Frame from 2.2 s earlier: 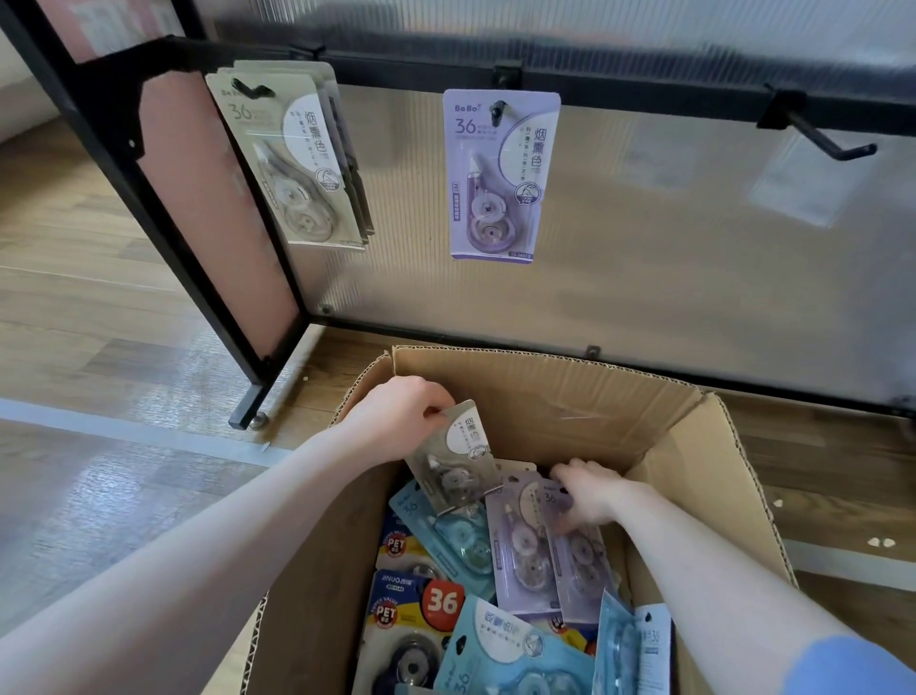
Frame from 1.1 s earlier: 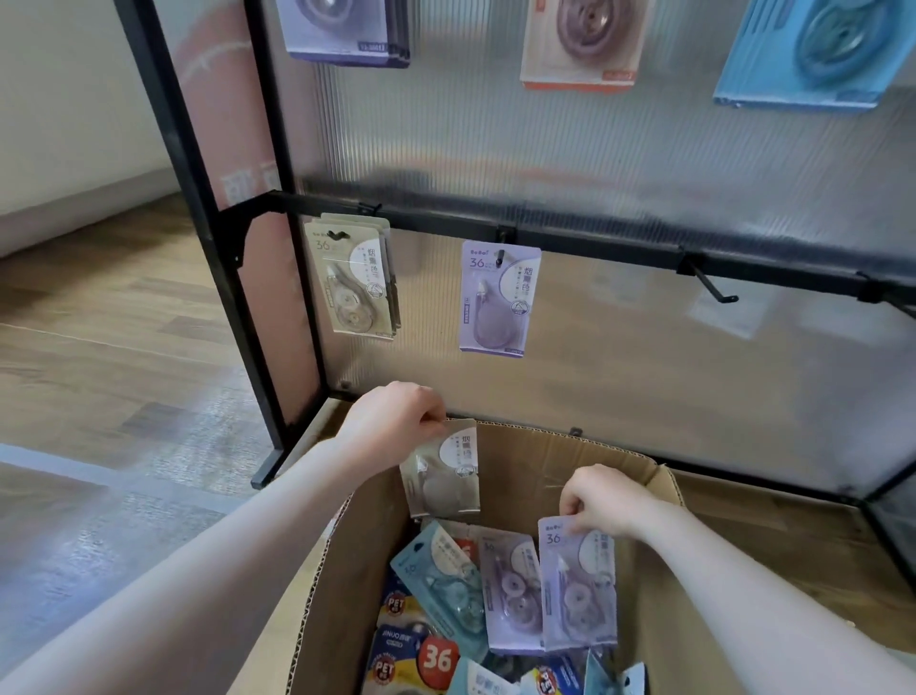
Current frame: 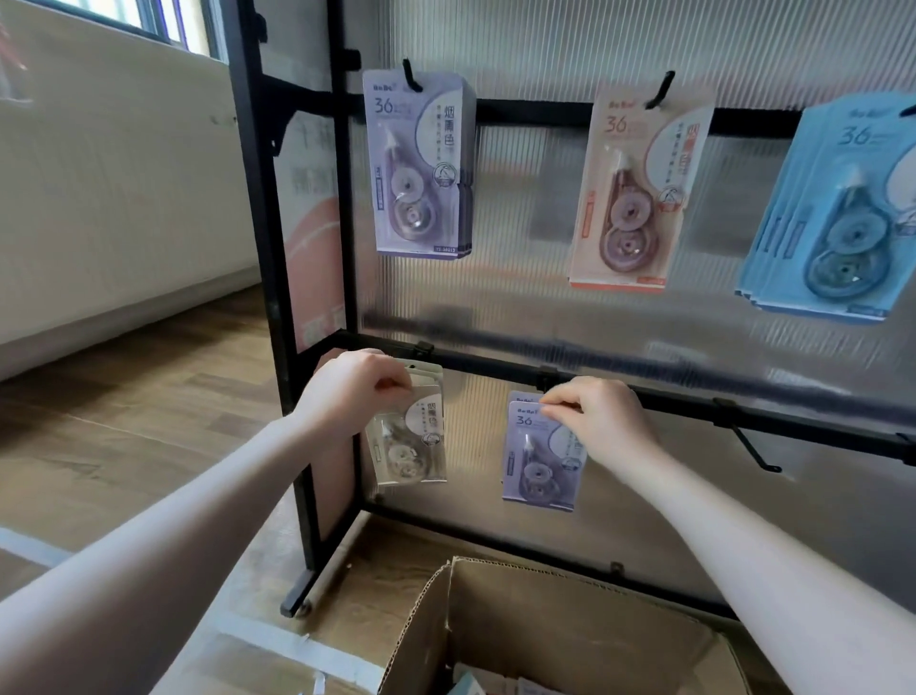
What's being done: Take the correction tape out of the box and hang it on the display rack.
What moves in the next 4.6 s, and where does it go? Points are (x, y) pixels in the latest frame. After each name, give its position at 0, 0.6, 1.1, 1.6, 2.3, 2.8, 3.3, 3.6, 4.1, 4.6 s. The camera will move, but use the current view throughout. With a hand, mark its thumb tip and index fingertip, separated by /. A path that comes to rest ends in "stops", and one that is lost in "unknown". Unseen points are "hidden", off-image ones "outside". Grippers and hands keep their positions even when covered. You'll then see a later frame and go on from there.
blue correction tape pack: (467, 686) (467, 686) (467, 686) (467, 686) (467, 686) (467, 686) (467, 686) (467, 686) (467, 686) outside
left hand: (414, 391)/(407, 393) (405, 382)/(407, 382) (397, 368)/(401, 374) (398, 370)/(406, 368) (432, 416)/(423, 374) (521, 563)/(490, 491) (545, 661)/(520, 595) (521, 690)/(503, 623) outside/(472, 655) outside/(476, 681)
right hand: (544, 400)/(539, 400) (545, 402)/(538, 403) (549, 402)/(537, 401) (561, 393)/(548, 388) (610, 452)/(618, 416) (645, 577)/(651, 531) (650, 633)/(649, 584) (654, 683)/(651, 636) outside/(640, 656) (627, 679)/(621, 630)

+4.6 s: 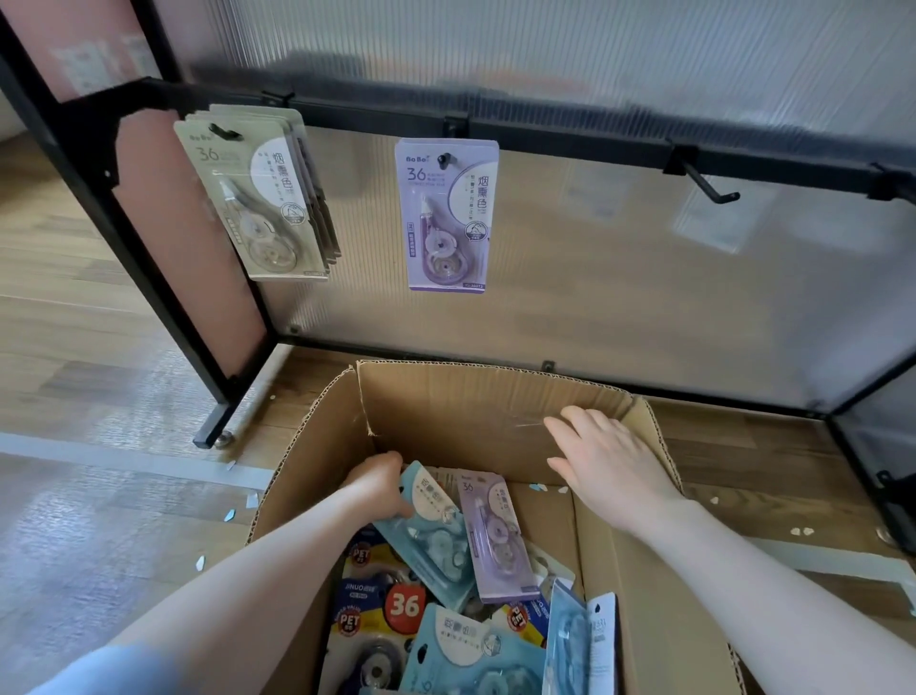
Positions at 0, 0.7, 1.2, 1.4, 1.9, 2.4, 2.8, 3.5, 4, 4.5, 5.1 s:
purple correction tape pack: (497, 535) (497, 535) (497, 535) (495, 543) (491, 550) (496, 527) (512, 440) (457, 233) (446, 230) (439, 221) (438, 221)
blue correction tape pack: (429, 533) (391, 526) (379, 524) (379, 524) (380, 523) (381, 488) (380, 433) (342, 389) (353, 391) (360, 395) (358, 397)
left hand: (413, 511)/(403, 474) (390, 459)/(393, 458) (388, 459)/(393, 457) (388, 460)/(392, 454) (385, 458)/(383, 448) (387, 433)/(384, 423) (375, 376)/(374, 375) (340, 321)/(340, 318) (350, 325)/(352, 320) (361, 332)/(362, 327) (356, 337)/(361, 331)
right hand: (545, 449)/(542, 409) (513, 489)/(517, 471) (474, 496)/(479, 469) (468, 511)/(477, 473) (475, 498)/(486, 469) (484, 467)/(491, 474) (510, 386)/(526, 404) (471, 143)/(465, 160) (452, 131)/(443, 149) (469, 148)/(461, 154) (462, 150)/(453, 121)

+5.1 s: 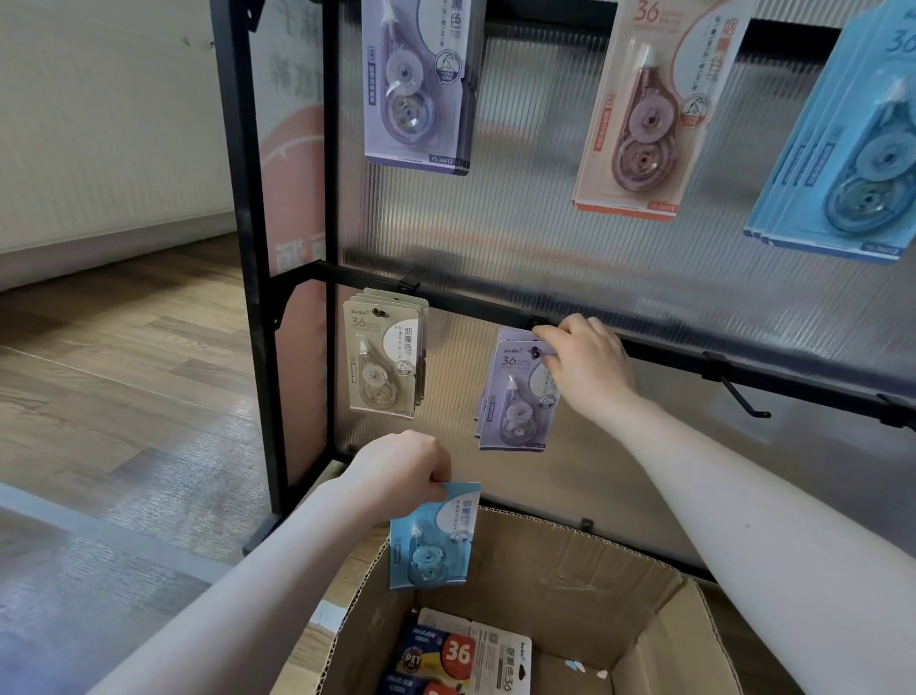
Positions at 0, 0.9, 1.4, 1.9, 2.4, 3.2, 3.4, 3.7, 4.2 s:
blue correction tape pack: (434, 536) (498, 539) (631, 506) (702, 456) (672, 453) (665, 424) (669, 415) (687, 422) (687, 422)
left hand: (443, 481)/(445, 475) (530, 484)/(524, 486) (706, 451)/(702, 446) (789, 409)/(787, 402) (770, 403)/(762, 401) (732, 369)/(729, 372) (733, 367)/(726, 362) (676, 427)/(681, 383) (536, 590)/(520, 532)
right hand: (546, 346)/(540, 323) (678, 478)/(672, 436) (815, 499)/(803, 456) (866, 503)/(848, 458) (877, 515)/(855, 471) (862, 538)/(844, 496) (852, 538)/(836, 497) (807, 533)/(791, 498) (672, 547)/(658, 509)

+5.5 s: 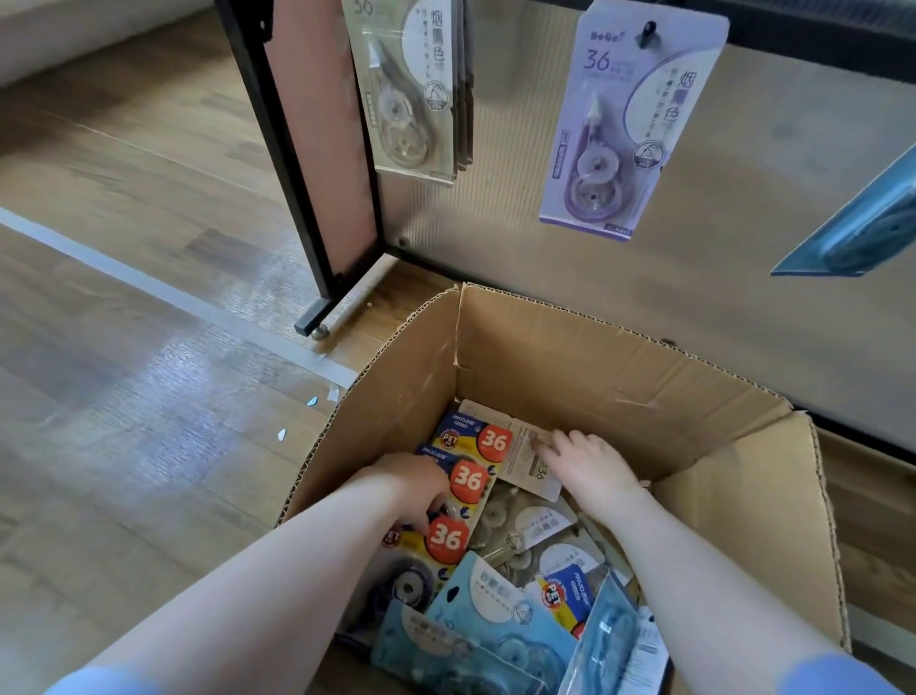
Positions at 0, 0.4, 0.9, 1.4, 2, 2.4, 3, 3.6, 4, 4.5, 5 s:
red, white and blue correction tape pack: (402, 573) (400, 573) (430, 560) (529, 507) (532, 386) (294, 207) (186, 148) (226, 110) (463, 156) outside hidden
beige correction tape pack: (525, 456) (523, 446) (610, 477) (692, 475) (783, 349) (602, 182) (403, 141) (441, 126) (706, 142) outside outside
left hand: (428, 527)/(428, 509) (429, 530)/(426, 517) (458, 500)/(454, 478) (527, 419)/(515, 403) (521, 280)/(505, 269) (340, 124)/(319, 118) (254, 100)/(237, 101) (283, 71)/(271, 73) (467, 83)/(453, 77) outside outside
right hand: (569, 469)/(535, 426) (584, 501)/(555, 465) (614, 424)/(629, 436) (745, 407)/(720, 413) (807, 233)/(780, 247) (615, 61)/(612, 84) (403, 45)/(409, 55) (454, 33)/(459, 54) (734, 14)/(718, 45) outside outside

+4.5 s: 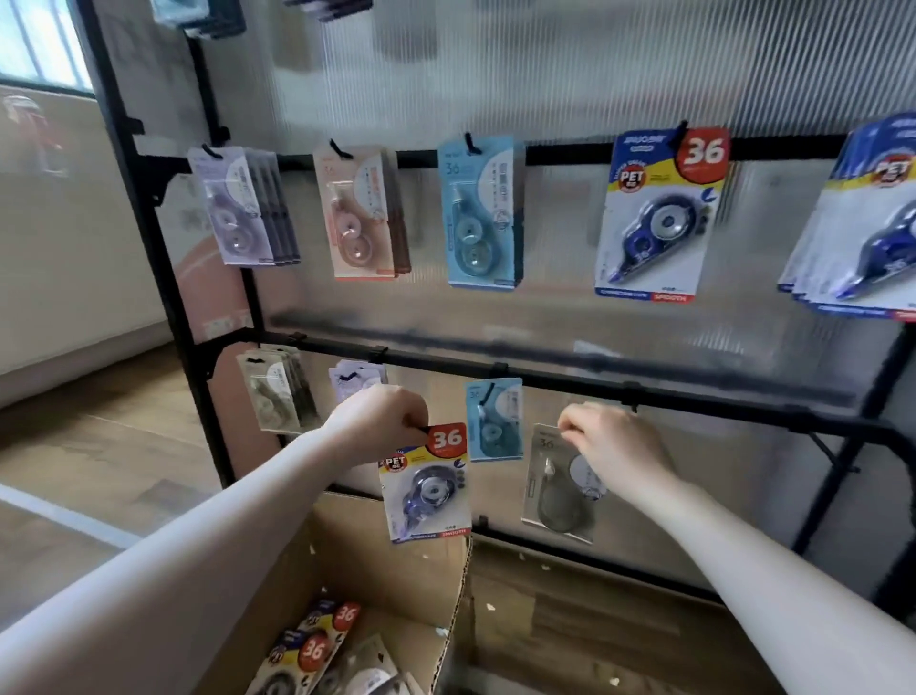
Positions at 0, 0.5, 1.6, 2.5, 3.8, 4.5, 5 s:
red, white and blue correction tape pack: (425, 484) (596, 470) (617, 467) (618, 456) (649, 465) stops
beige correction tape pack: (563, 483) (785, 530) (895, 532) (856, 497) (826, 492) hidden hidden
left hand: (428, 431)/(422, 429) (637, 426)/(629, 425) (662, 429)/(663, 424) (650, 406)/(658, 401) (416, 479)/(422, 434) (323, 592)/(331, 559) outside
right hand: (562, 423)/(560, 426) (757, 456)/(750, 461) (889, 462)/(877, 474) (849, 439)/(826, 448) (520, 445)/(520, 418) (403, 542)/(409, 520) (408, 590)/(417, 568)

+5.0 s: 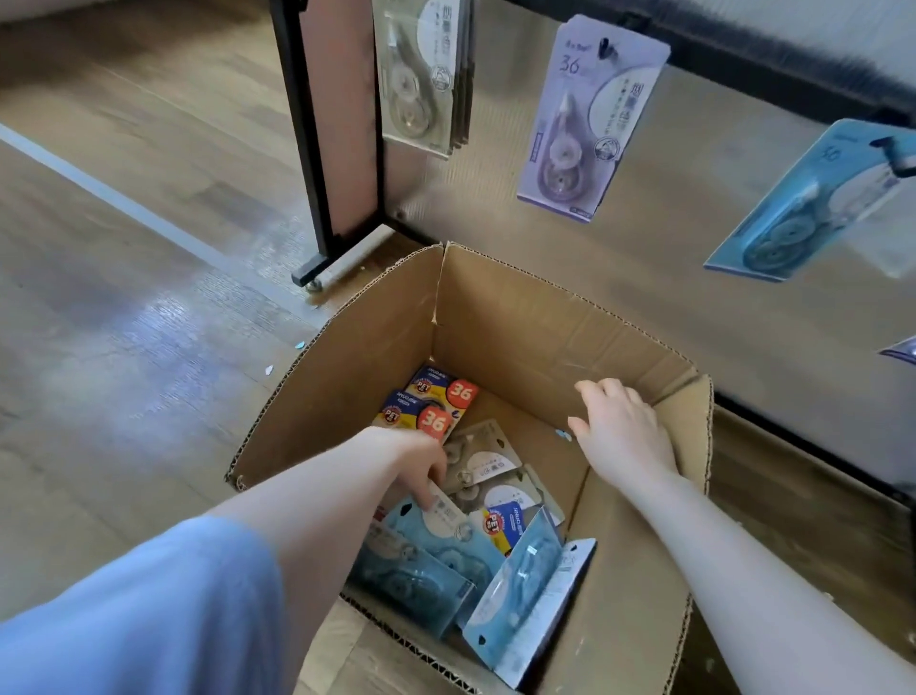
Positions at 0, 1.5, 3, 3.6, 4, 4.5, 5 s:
blue correction tape pack: (447, 537) (418, 489) (461, 222) (419, 220) (426, 246) (439, 260) (497, 260)
purple correction tape pack: (547, 609) (547, 581) (621, 204) (598, 110) (582, 127) (584, 112) (595, 107)
left hand: (432, 501)/(439, 481) (400, 450)/(408, 425) (467, 158)/(467, 159) (422, 163)/(424, 162) (434, 189)/(433, 193) (447, 206)/(447, 208) (501, 195)/(500, 201)
right hand: (571, 407)/(578, 383) (573, 543)/(561, 523) (640, 141)/(642, 156) (626, 32)/(617, 45) (621, 28)/(605, 34) (642, 30)/(624, 26) (781, 27)/(776, 23)

